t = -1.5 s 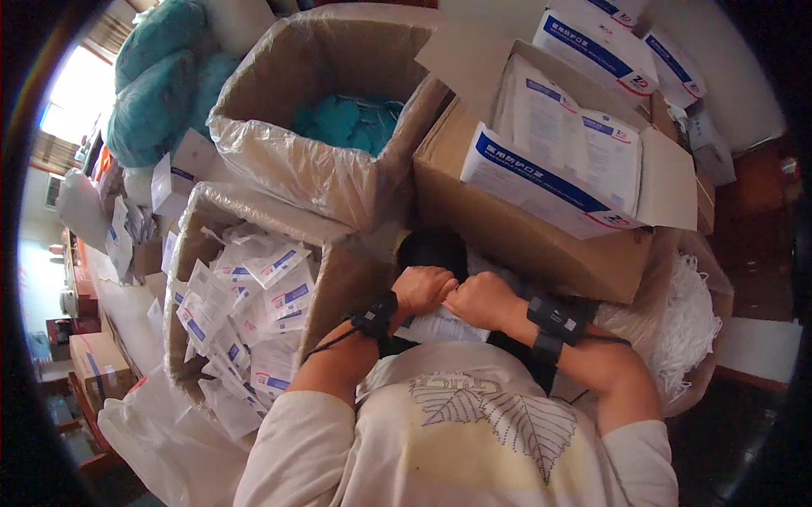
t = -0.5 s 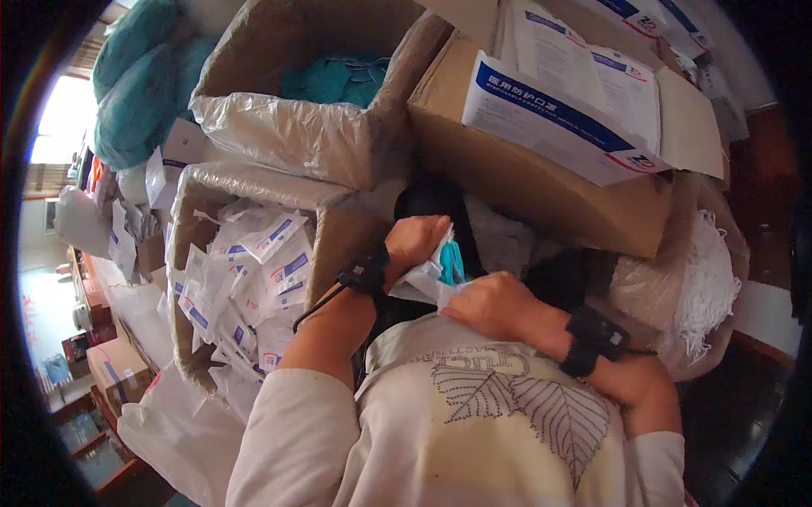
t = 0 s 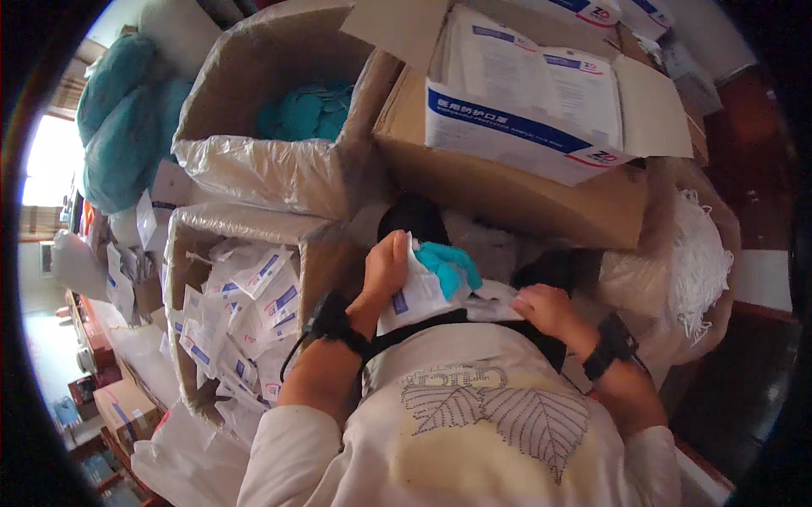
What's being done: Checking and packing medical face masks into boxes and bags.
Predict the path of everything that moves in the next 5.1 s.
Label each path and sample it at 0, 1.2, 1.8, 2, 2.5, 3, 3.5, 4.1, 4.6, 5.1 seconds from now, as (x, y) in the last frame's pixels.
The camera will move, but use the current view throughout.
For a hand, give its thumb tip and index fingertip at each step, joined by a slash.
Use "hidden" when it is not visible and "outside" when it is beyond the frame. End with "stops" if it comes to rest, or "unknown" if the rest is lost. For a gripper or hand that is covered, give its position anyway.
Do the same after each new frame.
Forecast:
white mask pouches: (419, 294) (404, 302) (414, 294) (407, 297) (405, 296) (405, 288) (403, 294) (398, 317) (246, 293) hidden
stack of teal face masks: (449, 267) (449, 321) (486, 332) (460, 342) (455, 340) (455, 330) (454, 333) (472, 331) (520, 150) (482, 248)
left hand: (400, 234)/(405, 246) (386, 250)/(395, 257) (380, 251)/(391, 255) (380, 255)/(391, 257) (380, 254)/(392, 256) (405, 261)/(408, 259) (395, 258)/(400, 255) (400, 259)/(395, 266) (199, 317)/(198, 316) (390, 205)/(400, 163)
right hand: (513, 308)/(524, 305) (447, 288)/(450, 284) (467, 282)/(463, 279) (437, 298)/(430, 286) (428, 295)/(424, 294) (428, 292)/(422, 281) (426, 296)/(424, 278) (433, 283)/(445, 282) (583, 156)/(583, 171) (542, 241)/(547, 240)

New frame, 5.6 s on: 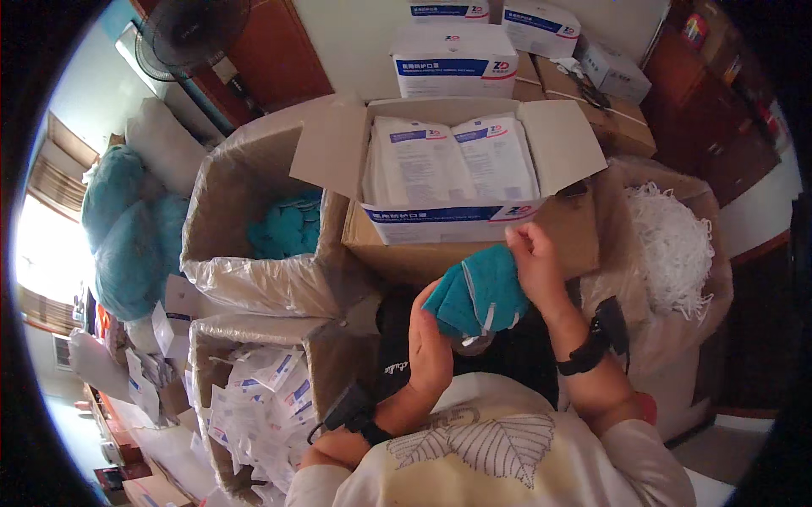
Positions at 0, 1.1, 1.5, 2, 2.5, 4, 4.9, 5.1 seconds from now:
stack of teal face masks: (480, 295) (445, 307) (433, 316) (439, 318) (573, 169) (565, 155) (580, 169) (543, 186)
left hand: (439, 308)/(440, 280) (421, 307)/(412, 279) (399, 307)/(392, 287) (413, 293)/(408, 269) (434, 310)/(442, 284) (452, 264)/(467, 241) (443, 280)/(437, 235) (487, 300)/(500, 203)
right hand: (510, 230)/(511, 238) (459, 252)/(460, 251) (454, 286)/(449, 270) (437, 298)/(439, 272) (565, 143)/(563, 119) (563, 119)/(543, 96) (568, 131)/(553, 107) (534, 148)/(516, 124)

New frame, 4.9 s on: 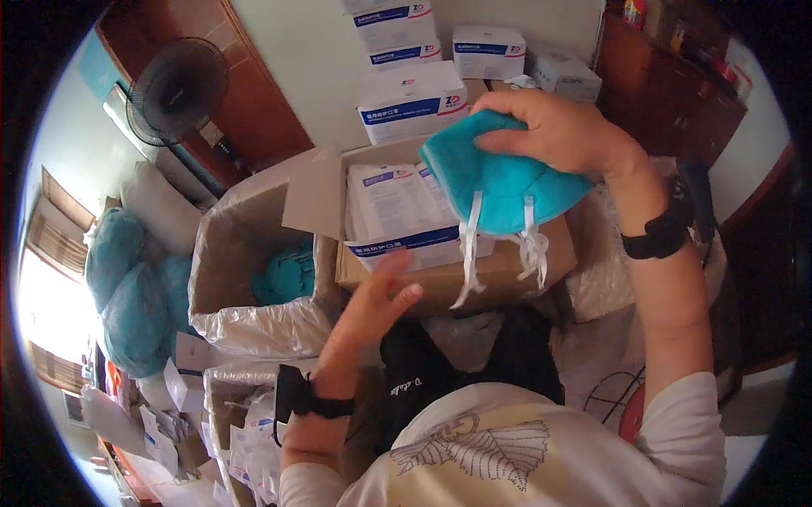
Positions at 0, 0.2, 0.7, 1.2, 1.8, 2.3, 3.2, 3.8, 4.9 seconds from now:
stack of teal face masks: (505, 175) (473, 195) (483, 218) (473, 252) (435, 263) (397, 303) (395, 307) (403, 312) (404, 315)
left hand: (420, 293)/(412, 258) (446, 294)/(455, 219) (483, 311)/(507, 308) (473, 363)/(479, 362) (376, 319)/(415, 297) (355, 297)/(373, 288) (361, 308)/(379, 291) (374, 316)/(391, 299) (369, 313)/(384, 300)
right hand: (485, 147)/(474, 131) (456, 167)/(445, 152) (462, 199)/(457, 191) (458, 233)/(453, 228) (426, 248)/(413, 253) (438, 319)/(440, 313) (397, 332)/(401, 350) (406, 332)/(401, 341) (413, 336)/(412, 357)

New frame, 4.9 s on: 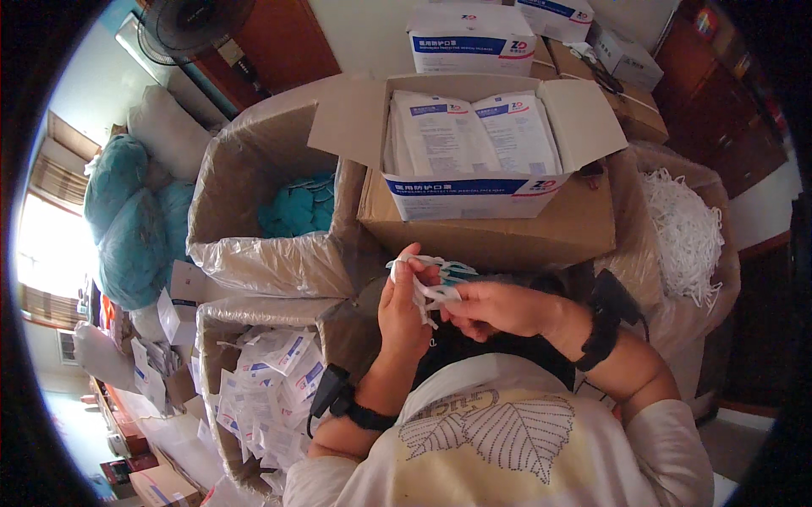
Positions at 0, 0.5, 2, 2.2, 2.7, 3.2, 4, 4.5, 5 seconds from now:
stack of teal face masks: (441, 273) (429, 275) (487, 347) (465, 308) (433, 271) (438, 288) (442, 291) (427, 280) (442, 309)
left hand: (399, 264)/(417, 250) (401, 267)/(421, 253) (479, 394)/(480, 393) (421, 298)/(437, 302) (403, 272)/(422, 267) (404, 275)/(422, 270) (402, 277)/(416, 267) (408, 286)/(409, 266) (453, 347)/(457, 350)
right hand: (451, 300)/(444, 323) (427, 301)/(419, 306) (592, 336)/(597, 345) (547, 301)/(544, 316) (442, 310)/(444, 315) (429, 331)/(433, 334) (428, 334)/(427, 332) (439, 317)/(437, 332) (461, 350)/(469, 368)

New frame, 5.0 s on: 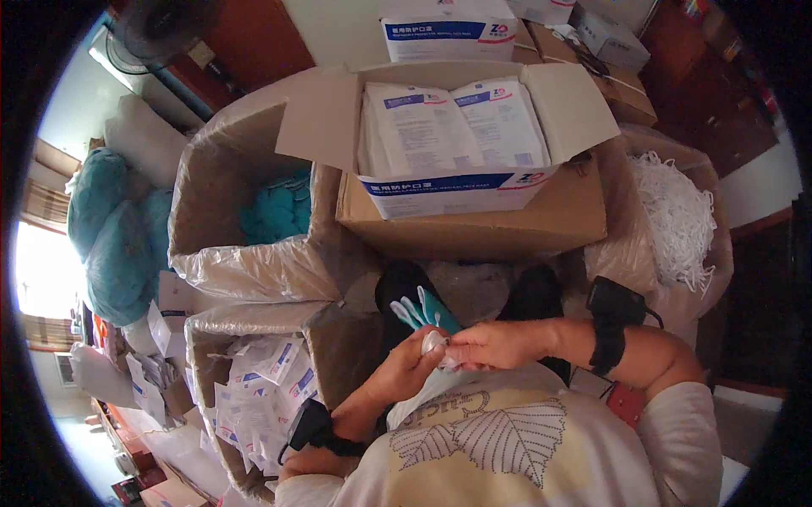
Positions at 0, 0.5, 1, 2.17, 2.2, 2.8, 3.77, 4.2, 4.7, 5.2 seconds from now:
stack of teal face masks: (429, 313) (465, 353) (469, 360) (482, 358) (482, 358) hidden (440, 329) (462, 325) (463, 338) (446, 333)
left hand: (442, 352)/(448, 353) (489, 415)/(490, 415) (508, 422)/(508, 422) stops
right hand: (451, 356)/(460, 372) (540, 385)/(550, 388) (544, 391)/(557, 392) (571, 386)/(588, 385) (573, 385)/(589, 385) (627, 327)/(641, 335) (439, 333)/(435, 289) (478, 315)/(465, 299) (469, 332)/(462, 311) (503, 243)/(491, 257)

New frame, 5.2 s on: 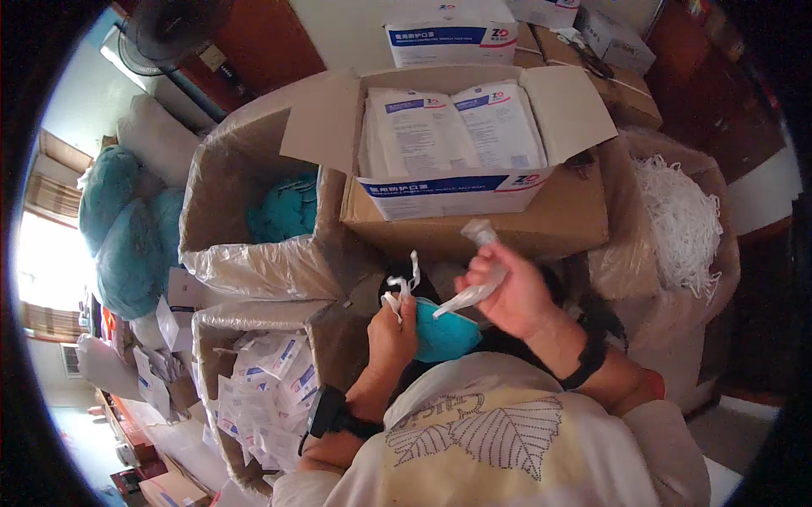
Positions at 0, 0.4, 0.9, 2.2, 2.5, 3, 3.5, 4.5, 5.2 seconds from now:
stack of teal face masks: (441, 332) (428, 348) (449, 352) (438, 368) (442, 366) (396, 333) (277, 208) hidden hidden
bunch of white elastic straps: (472, 279) (464, 345) (625, 397) (454, 340) (472, 355) (621, 320) (715, 210) hidden hidden
left hand: (410, 298)/(409, 305) (419, 320)/(410, 323) (431, 330)/(434, 340) (435, 324)/(432, 326) (444, 333)/(435, 336) (347, 305)/(369, 314) (249, 222)/(258, 218) (443, 184)/(437, 161) (431, 182)/(408, 168)
right hand: (498, 244)/(486, 257) (482, 354)/(483, 345) (620, 394)/(617, 380) (452, 356)/(456, 351) (477, 367)/(489, 357) (626, 334)/(621, 331) (695, 214)/(697, 200) (496, 126)/(520, 120) (486, 125)/(498, 129)

